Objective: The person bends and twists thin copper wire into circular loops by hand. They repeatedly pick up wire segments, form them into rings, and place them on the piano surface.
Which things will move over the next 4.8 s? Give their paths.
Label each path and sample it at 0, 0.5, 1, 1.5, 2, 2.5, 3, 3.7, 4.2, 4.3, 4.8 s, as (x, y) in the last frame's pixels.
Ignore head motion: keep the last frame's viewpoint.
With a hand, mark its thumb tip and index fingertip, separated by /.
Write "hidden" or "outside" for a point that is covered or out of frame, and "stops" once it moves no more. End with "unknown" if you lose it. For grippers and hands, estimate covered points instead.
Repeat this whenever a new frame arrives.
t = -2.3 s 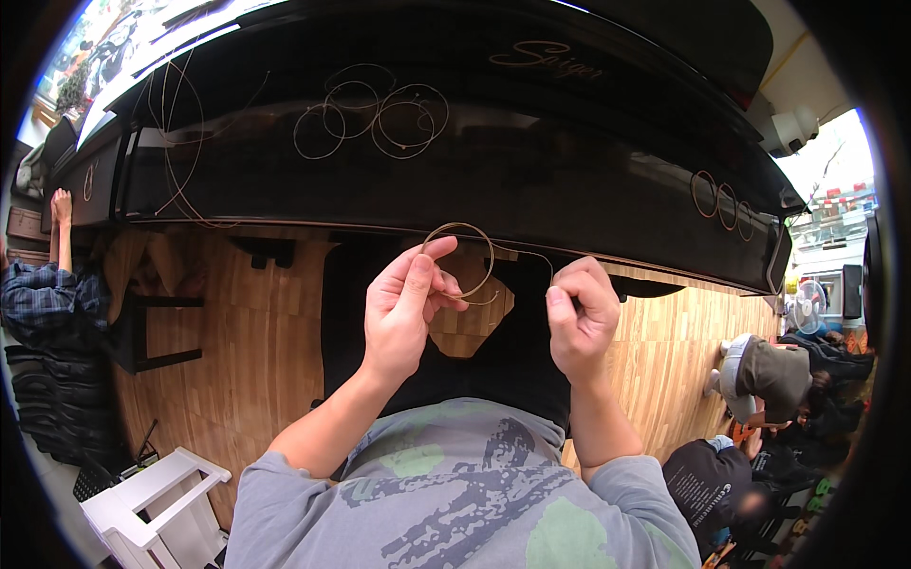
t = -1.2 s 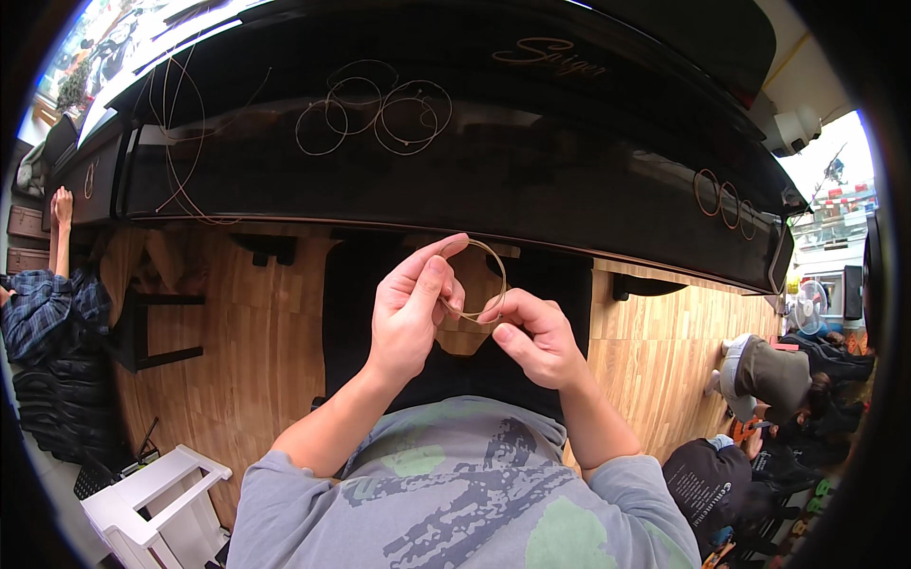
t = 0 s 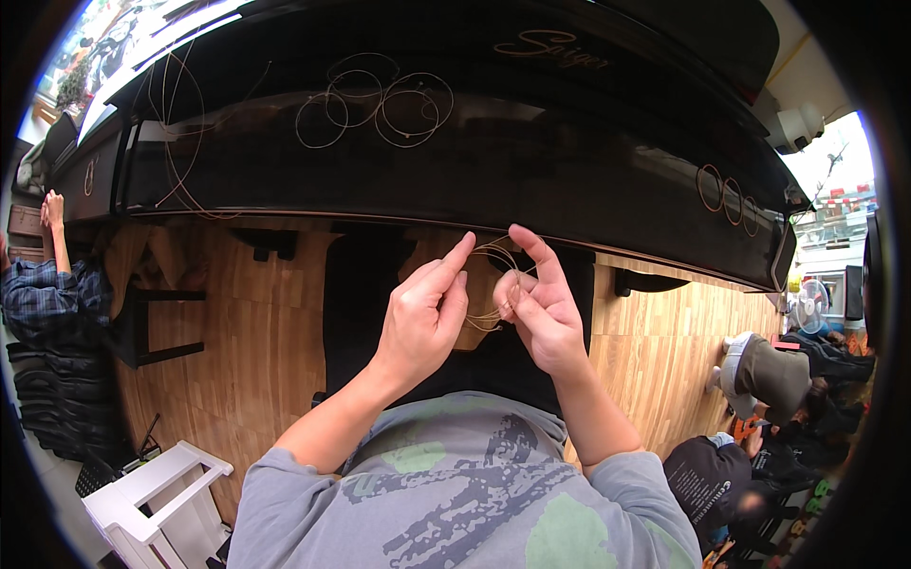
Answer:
thin brass wire string: (488, 284) (488, 292) (468, 267) (473, 293) (496, 325) (480, 303) (465, 308) (497, 308) (473, 292) (468, 289) (471, 297)
left hand: (463, 281)/(472, 235) (455, 286)/(478, 243) (440, 259)/(448, 233) (454, 270)/(471, 241) (483, 315)/(496, 301) (468, 295)/(472, 282) (450, 273)/(457, 277) (470, 347)/(476, 273) (462, 301)/(450, 259) (456, 291)/(440, 250) (447, 283)/(449, 257)
right hand: (514, 287)/(511, 238) (578, 253)/(558, 295) (517, 282)/(501, 266) (501, 301)/(478, 296) (505, 312)/(514, 300) (530, 272)/(512, 277) (506, 290)/(500, 269) (509, 274)/(499, 270) (502, 290)/(499, 281) (496, 292)/(494, 282) (492, 291)/(487, 285)

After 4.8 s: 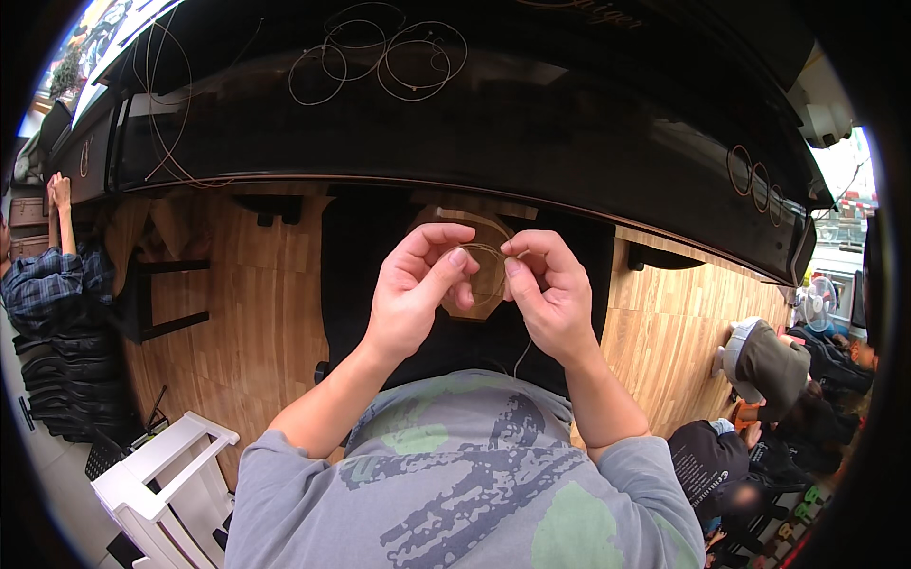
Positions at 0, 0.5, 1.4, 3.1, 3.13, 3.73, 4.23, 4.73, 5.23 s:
thin brass wire string: (484, 270) (479, 267) (488, 276) (486, 267) (486, 270) (501, 283) (495, 275) (499, 282) (495, 264)
left hand: (458, 254)/(461, 225) (455, 251)/(473, 237) (443, 251)/(464, 240) (446, 266)/(459, 251) (444, 265)/(457, 249) (451, 265)/(464, 250) (454, 254)/(476, 253) (455, 248)/(477, 246) (448, 276)/(477, 247)
right hand: (508, 264)/(503, 257) (493, 281)/(489, 275) (525, 294)/(506, 289) (513, 267)/(502, 244) (513, 264)/(503, 241) (548, 290)/(586, 216) (529, 263)/(517, 258) (505, 281)/(522, 253) (526, 251)/(534, 230)

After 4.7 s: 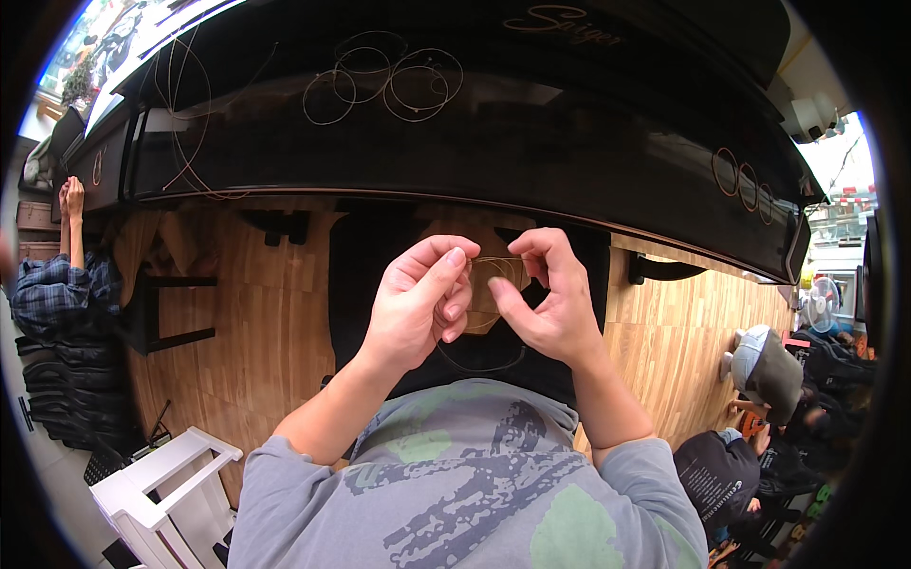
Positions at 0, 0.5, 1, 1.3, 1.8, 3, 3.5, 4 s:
thin brass wire string: (494, 282) (491, 265) (494, 276) (496, 274) (509, 271) (515, 273) (520, 299) (506, 295)
left hand: (453, 251)/(473, 249) (447, 275)/(473, 250) (472, 280)/(471, 256) (469, 271)/(468, 260) (465, 298)/(462, 294) (412, 327)/(404, 352) (431, 330)/(462, 293) (468, 267)/(467, 264)
right hand: (501, 283)/(515, 256) (520, 255)/(526, 234) (518, 276)/(513, 245) (519, 270)/(517, 246) (548, 251)/(553, 231) (579, 228)/(573, 211) (558, 253)/(555, 240) (544, 266)/(536, 257)

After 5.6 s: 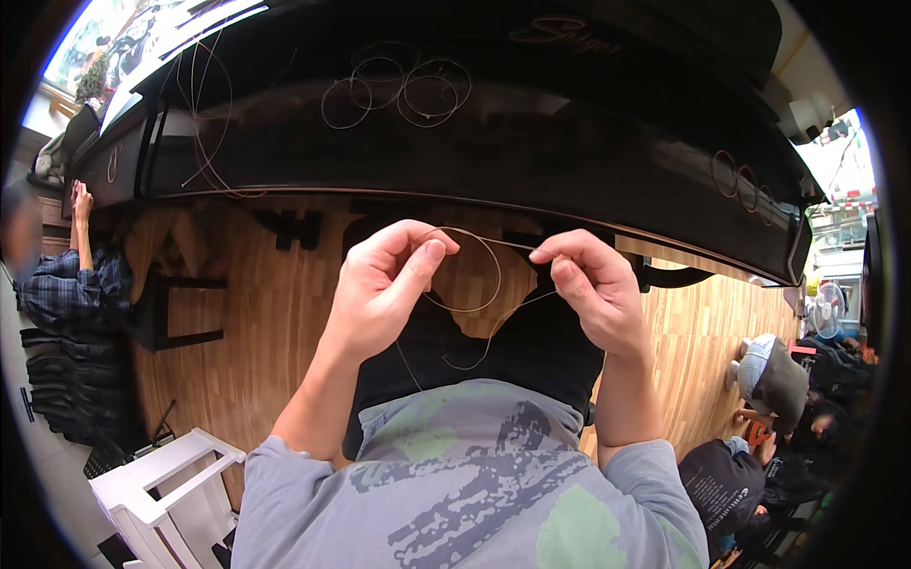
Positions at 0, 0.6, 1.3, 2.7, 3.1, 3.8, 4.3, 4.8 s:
thin brass wire string: (477, 270) (500, 267) (462, 250) (385, 326) (215, 276) (201, 52) (188, 29) (219, 47)
left hand: (438, 242)/(452, 248) (460, 250)/(483, 250) (344, 248)/(393, 253) (190, 452)/(254, 447) (156, 282)/(203, 299) (199, 73)/(208, 59) (176, 63)/(185, 51) (222, 61)/(230, 60)
right hand: (551, 266)/(541, 263) (545, 270)/(522, 257) (605, 223)/(585, 223) outside (151, 251)/(190, 263) outside (194, 17)/(223, 20) outside

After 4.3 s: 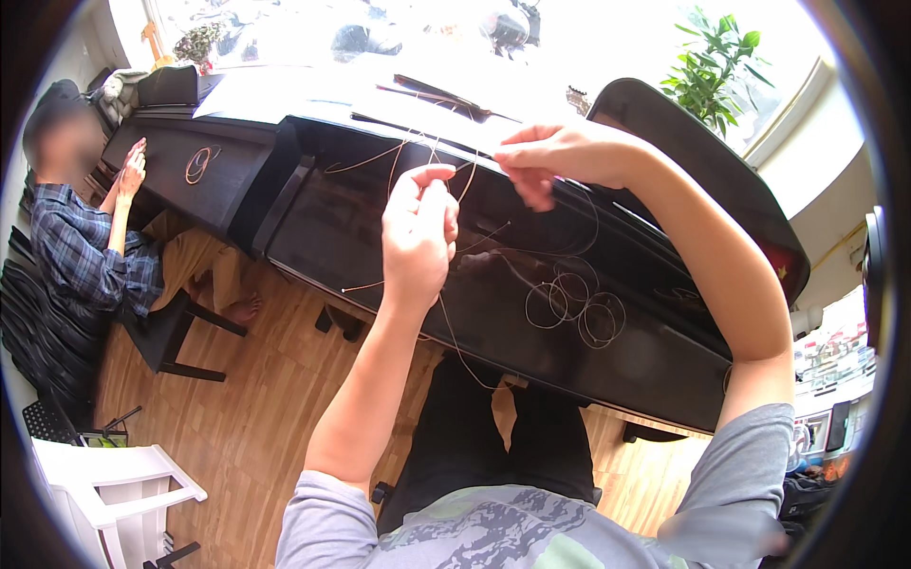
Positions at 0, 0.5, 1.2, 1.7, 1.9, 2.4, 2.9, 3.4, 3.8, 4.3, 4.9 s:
thin brass wire string: (477, 159) (453, 175) (443, 141) (430, 144) (402, 214) stops
thick copper wire coil: (730, 378) (730, 378) (730, 378) (730, 378) (730, 378) (730, 378) (730, 378) (694, 355) (678, 339) (680, 296) (672, 307)
left hand: (442, 184)/(450, 172) (463, 201)/(465, 202) (441, 161)/(438, 163) (445, 186)/(436, 161) (424, 234)/(419, 217) (571, 337)/(577, 334) (569, 336)/(578, 335) (587, 341)/(596, 342) (685, 333)/(684, 309) (681, 305)/(697, 281) (660, 288)/(665, 278)
right hand: (499, 159)/(515, 184) (508, 82)/(508, 80) (489, 60)/(482, 60) (487, 64)/(476, 61) (475, 99)/(453, 92) (614, 369)/(615, 363) (709, 382)/(712, 379) (685, 369)/(685, 369) (660, 360)/(667, 361) (686, 286)/(698, 282) (683, 297)/(691, 293)

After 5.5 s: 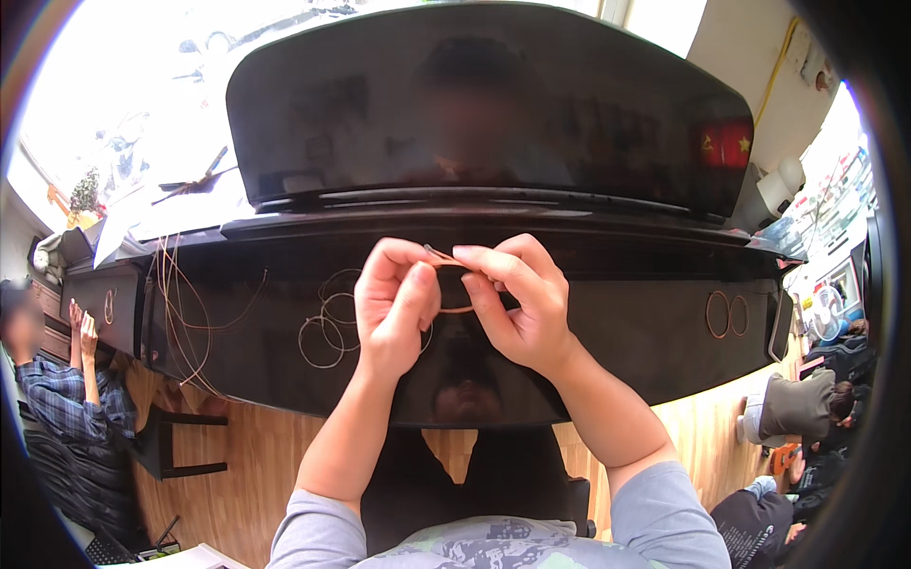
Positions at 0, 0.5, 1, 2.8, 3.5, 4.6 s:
thick copper wire coil: (453, 283) (463, 291) (448, 299) (452, 294) (407, 275) (436, 279)
left hand: (423, 266)/(430, 261) (432, 263)/(457, 267) (410, 271)/(438, 284) (414, 267)/(442, 301) (356, 265)/(390, 290) (387, 257)/(417, 289)
right hand: (470, 276)/(467, 252) (487, 267)/(482, 250) (460, 282)/(460, 251) (493, 271)/(476, 266) (509, 282)/(500, 235) (475, 281)/(463, 253)

